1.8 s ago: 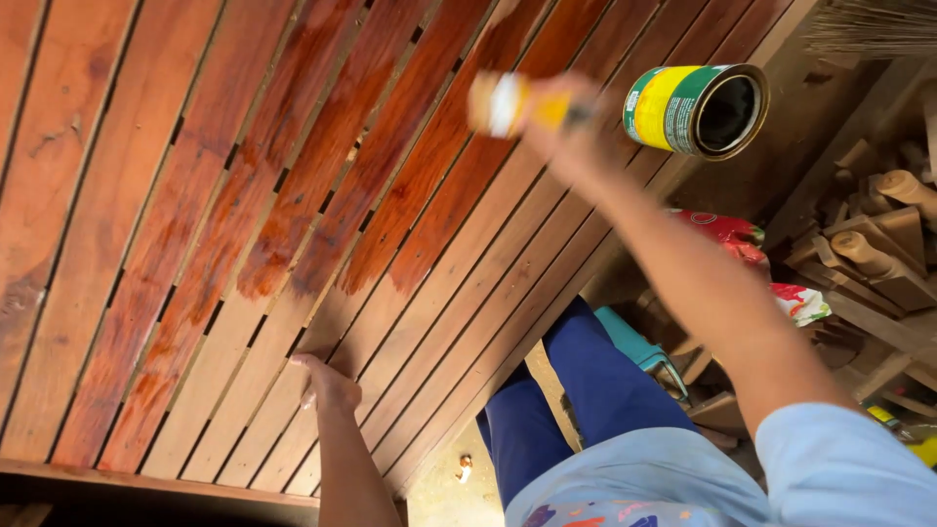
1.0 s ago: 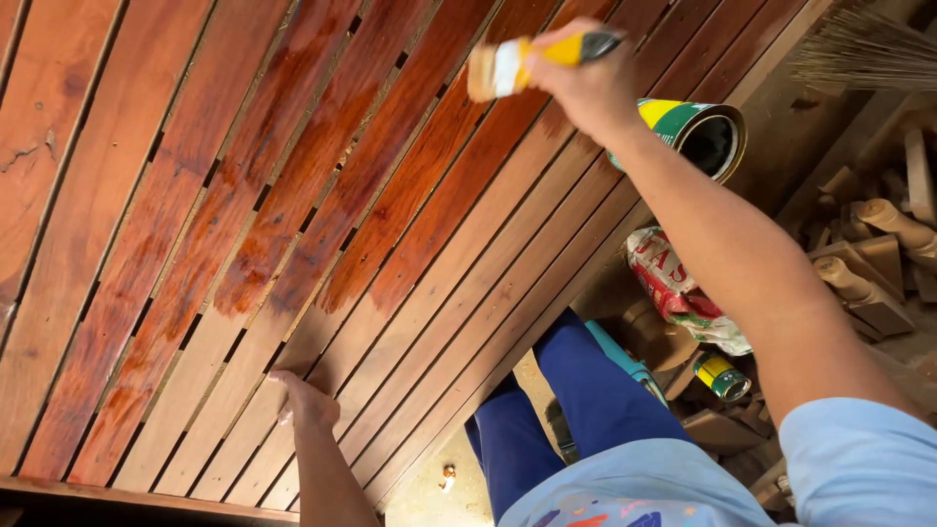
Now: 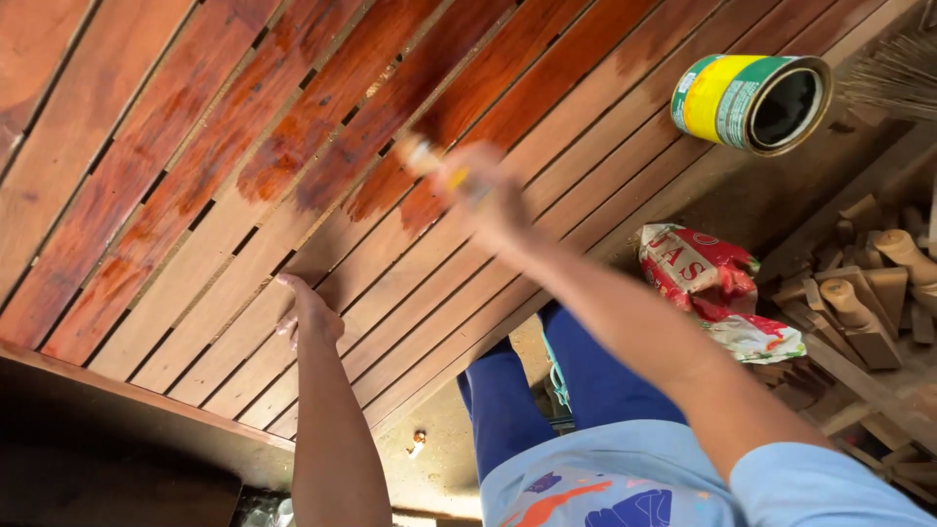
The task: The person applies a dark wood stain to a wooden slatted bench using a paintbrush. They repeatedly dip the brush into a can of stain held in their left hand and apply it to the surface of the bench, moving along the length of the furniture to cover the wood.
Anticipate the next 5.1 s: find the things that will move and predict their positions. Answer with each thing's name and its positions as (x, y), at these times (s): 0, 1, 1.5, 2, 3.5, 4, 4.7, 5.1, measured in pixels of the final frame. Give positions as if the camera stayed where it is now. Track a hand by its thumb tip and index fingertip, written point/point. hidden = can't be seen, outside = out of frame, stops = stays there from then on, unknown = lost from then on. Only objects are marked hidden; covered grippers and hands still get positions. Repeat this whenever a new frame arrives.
yellow-handled paintbrush: (445, 170) (896, 115) outside outside (581, 263) (602, 242) (551, 254) (494, 283)
open green and yellow can of wood stain: (751, 102) (768, 113) (774, 113) (725, 159) (413, 350) (381, 329) stops
left hand: (315, 352)/(289, 349) (765, 174)/(806, 72) (784, 161)/(803, 76) (736, 195)/(740, 135) (470, 357)/(394, 366) (438, 338)/(358, 359) outside (587, 502)/(599, 474)
right hand: (458, 197)/(450, 188) (869, 123)/(893, 107) outside outside (578, 264)/(577, 249) (595, 240)/(599, 228) (551, 255)/(549, 242) (501, 286)/(500, 276)

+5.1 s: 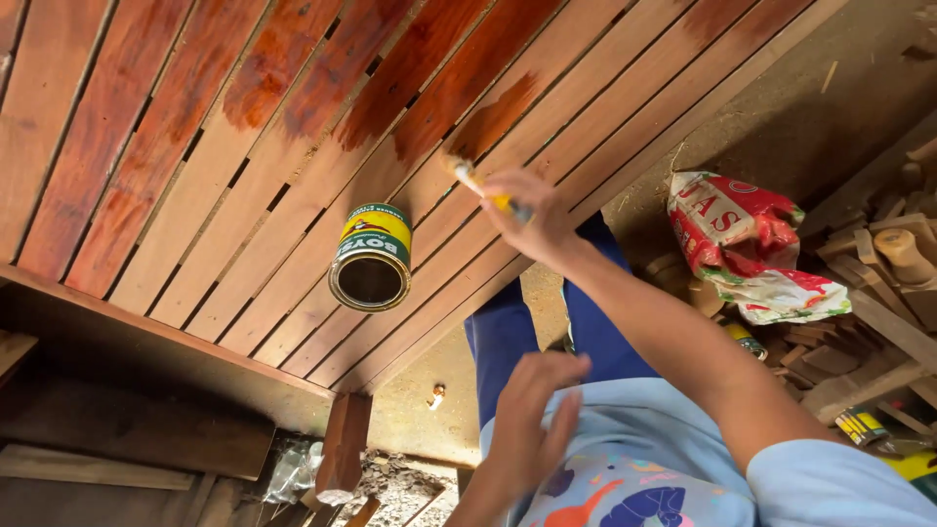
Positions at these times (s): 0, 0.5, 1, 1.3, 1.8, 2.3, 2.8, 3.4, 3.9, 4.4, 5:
yellow-handled paintbrush: (485, 187) (517, 141) (624, 49) (604, 56) outside outside (555, 119) (609, 40) (542, 112) (603, 230) (620, 285)
open green and yellow can of wood stain: (372, 258) (372, 258) (372, 258) (372, 258) (372, 258) (372, 258) (372, 258) (372, 258) (367, 242) (518, 219) (547, 230)
left hand: (571, 407)/(588, 381) (573, 420)/(579, 426) (570, 452)/(569, 457) (584, 429)/(586, 426) (589, 426)/(600, 426) (585, 389)/(579, 375) (588, 363)/(563, 338) (434, 258)/(370, 275) (413, 231)/(333, 263) (546, 256)/(466, 209) (566, 274)/(500, 215)
right hand: (493, 192)/(491, 178) (512, 159)/(518, 146) (608, 67)/(622, 61) (593, 75)/(606, 62) outside outside (565, 121)/(574, 114) (611, 53)/(623, 32) (544, 124)/(546, 120) (594, 235)/(601, 209) (616, 284)/(621, 286)

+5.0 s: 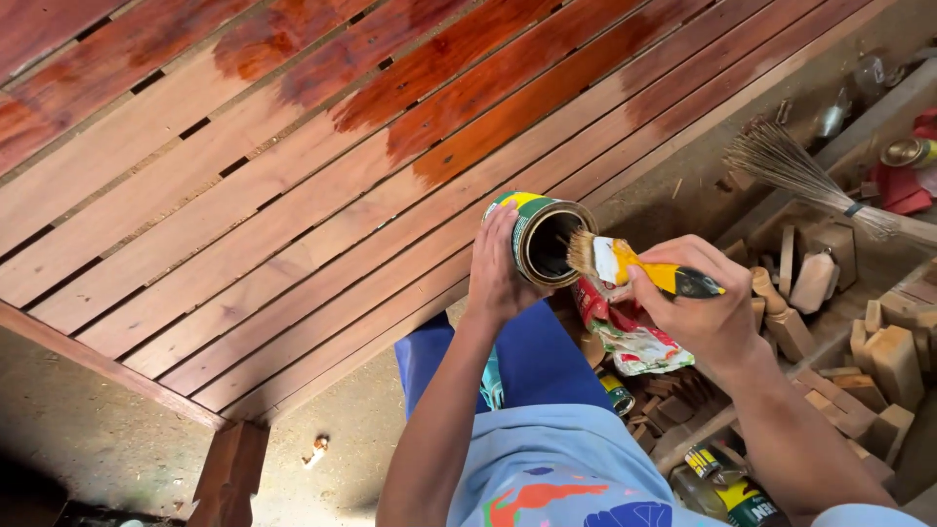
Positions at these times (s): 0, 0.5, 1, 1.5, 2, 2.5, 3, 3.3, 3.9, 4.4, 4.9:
yellow-handled paintbrush: (637, 266) (680, 293) (575, 187) (574, 188) (552, 184) (548, 198) (596, 174) (601, 174) (719, 93) (647, 114) (637, 132)
open green and yellow can of wood stain: (542, 239) (562, 238) (425, 305) (409, 334) (418, 319) (438, 310) (456, 301) (463, 308) (469, 295) (488, 283) (534, 262)
left hand: (557, 277)/(518, 212) (567, 256)/(553, 206) (479, 329)/(406, 294) (460, 355)/(378, 336) (467, 346)/(391, 326) (479, 338)/(427, 321) (497, 331)/(450, 311) (507, 334)/(458, 297) (505, 325)/(469, 301) (541, 309)/(482, 263) (567, 230)/(529, 219)
right hand: (631, 267)/(640, 266) (687, 312)/(682, 300) (576, 198)/(580, 191) (558, 200)/(568, 197) (550, 199)/(561, 193) (555, 195)/(564, 189) (589, 188)/(600, 179) (609, 170)/(619, 163) (704, 98)/(713, 98) (643, 124)/(659, 119) (637, 139)/(646, 136)

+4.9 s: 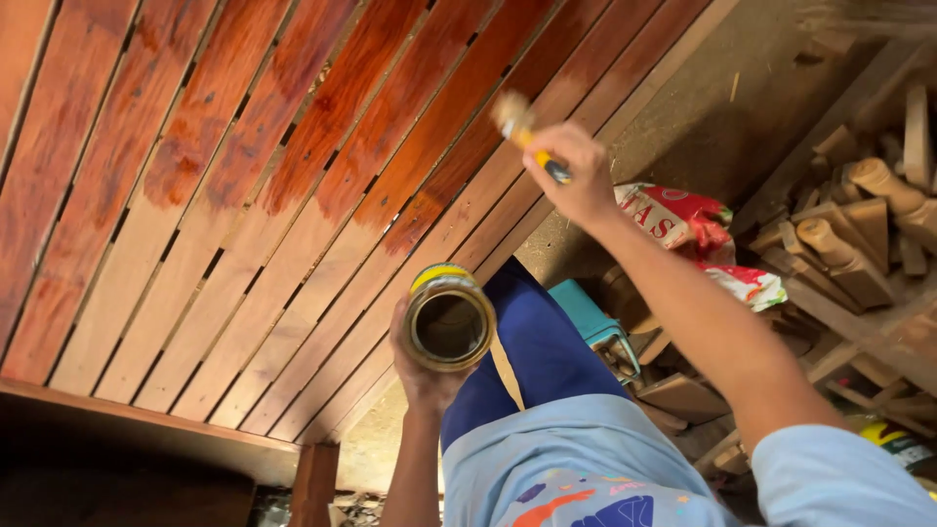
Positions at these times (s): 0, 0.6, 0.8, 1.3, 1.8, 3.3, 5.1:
yellow-handled paintbrush: (530, 142) (555, 283) (613, 291) (627, 331) (636, 234) (459, 291) hidden
open green and yellow can of wood stain: (448, 318) (532, 267) (534, 262) (538, 264) (497, 300) (395, 373) (451, 349)
left hand: (442, 302)/(423, 282) (555, 305)/(503, 239) (559, 293)/(499, 235) (567, 305)/(507, 243) (516, 333)/(457, 279) (434, 399)/(352, 411) (425, 383)/(411, 329)
right hand: (534, 149)/(540, 145) (547, 286)/(551, 270) (602, 292)/(611, 288) (633, 354)/(626, 343) (639, 241)/(646, 224) (461, 292)/(470, 284) unknown

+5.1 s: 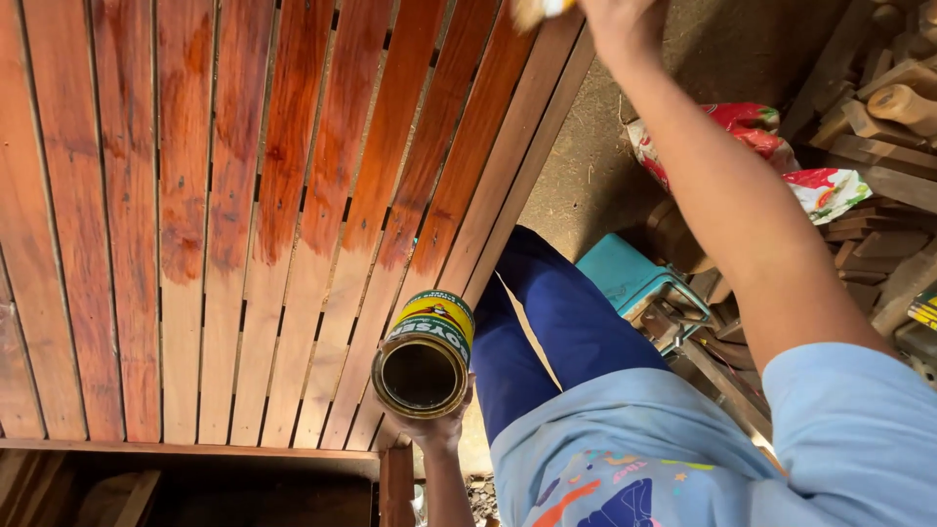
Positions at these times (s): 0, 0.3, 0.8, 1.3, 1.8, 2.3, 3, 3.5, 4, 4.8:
yellow-handled paintbrush: hidden (476, 189) (507, 191) (514, 357) (596, 349) (526, 258) (475, 315) (488, 288) (533, 235) (488, 341)
open green and yellow can of wood stain: (425, 354) (427, 350) (452, 334) (478, 338) (492, 355) (449, 410) (439, 440) (431, 440) (444, 431) (442, 430)
left hand: (398, 394)/(385, 344) (480, 371)/(388, 358) (490, 355)/(404, 330) (501, 357)/(433, 327) (519, 377)/(456, 343) (488, 422)/(414, 406) (478, 452)/(404, 446) (473, 462)/(401, 453) (480, 454)/(410, 444) (479, 459)/(408, 444)

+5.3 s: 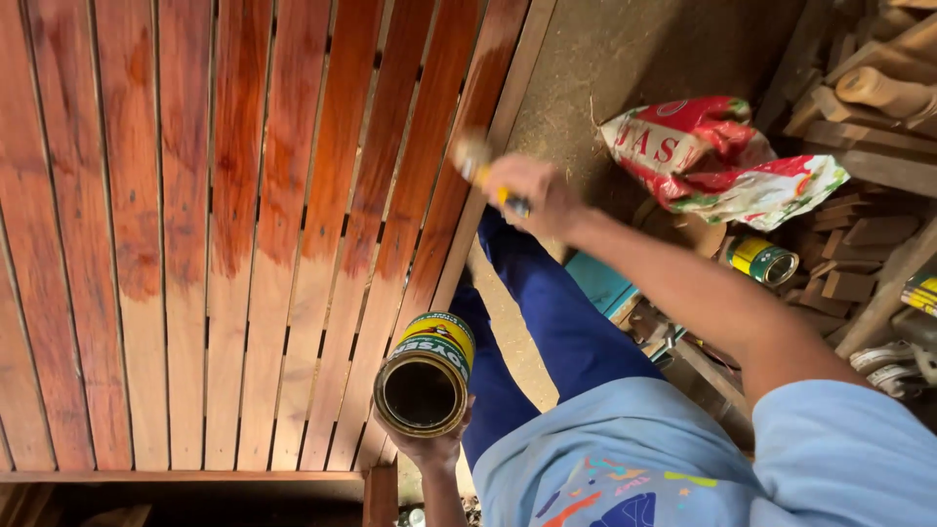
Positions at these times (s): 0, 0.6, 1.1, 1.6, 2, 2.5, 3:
yellow-handled paintbrush: (490, 177) (534, 44) (523, 16) (483, 93) (448, 109) (568, 155) (538, 338)
open green and yellow can of wood stain: (426, 373) (436, 322) (433, 331) (419, 328) (402, 346) (451, 326) (492, 313)
left hand: (472, 401)/(382, 389) (491, 355)/(395, 330) (403, 370)/(388, 338) (461, 372)/(371, 340) (454, 377)/(359, 357) (487, 360)/(406, 322) (524, 339)/(453, 299)
right hand: (496, 176)/(497, 177) (539, 45)/(548, 36) (522, 31)/(532, 23) (493, 108)/(501, 101) (458, 133)/(454, 130) (567, 157)/(564, 139) (533, 349)/(526, 340)

